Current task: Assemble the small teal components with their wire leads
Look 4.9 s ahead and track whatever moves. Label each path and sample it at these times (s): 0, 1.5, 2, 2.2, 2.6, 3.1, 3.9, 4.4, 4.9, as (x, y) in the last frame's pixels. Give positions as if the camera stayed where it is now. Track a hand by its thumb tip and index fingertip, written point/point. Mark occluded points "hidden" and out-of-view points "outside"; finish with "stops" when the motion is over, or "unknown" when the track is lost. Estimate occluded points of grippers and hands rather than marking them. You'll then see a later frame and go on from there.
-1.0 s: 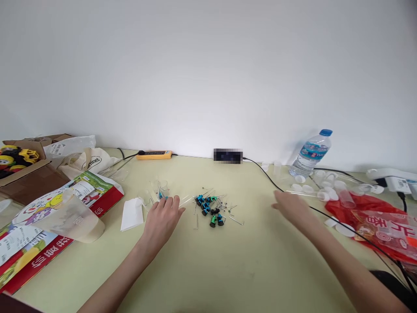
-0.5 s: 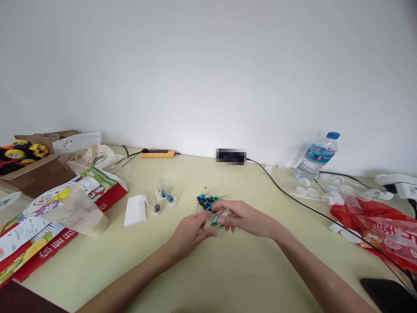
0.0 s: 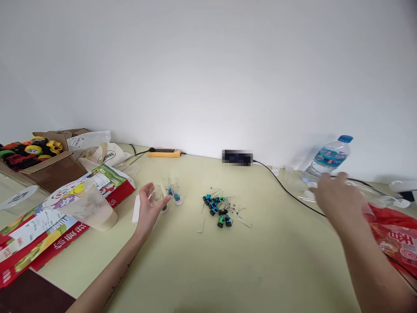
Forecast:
clear capped tube with teal component: (170, 187) (232, 203) (237, 186) hidden hidden hidden hidden hidden hidden
clear capped tube with teal component: (176, 192) (176, 192) (176, 192) (176, 192) (176, 192) (178, 198) (223, 200) (224, 198) hidden
clear capped tube with dark component: (162, 202) (162, 202) (162, 202) (162, 202) (162, 202) (162, 202) (211, 212) (214, 220) (211, 220)
left hand: (168, 197)/(153, 184) (194, 201)/(204, 198) (184, 211)/(175, 194) (162, 200)/(149, 190) (169, 192)/(168, 190) (184, 212)/(177, 209) (214, 196)/(206, 212) (221, 217)/(212, 220) unknown

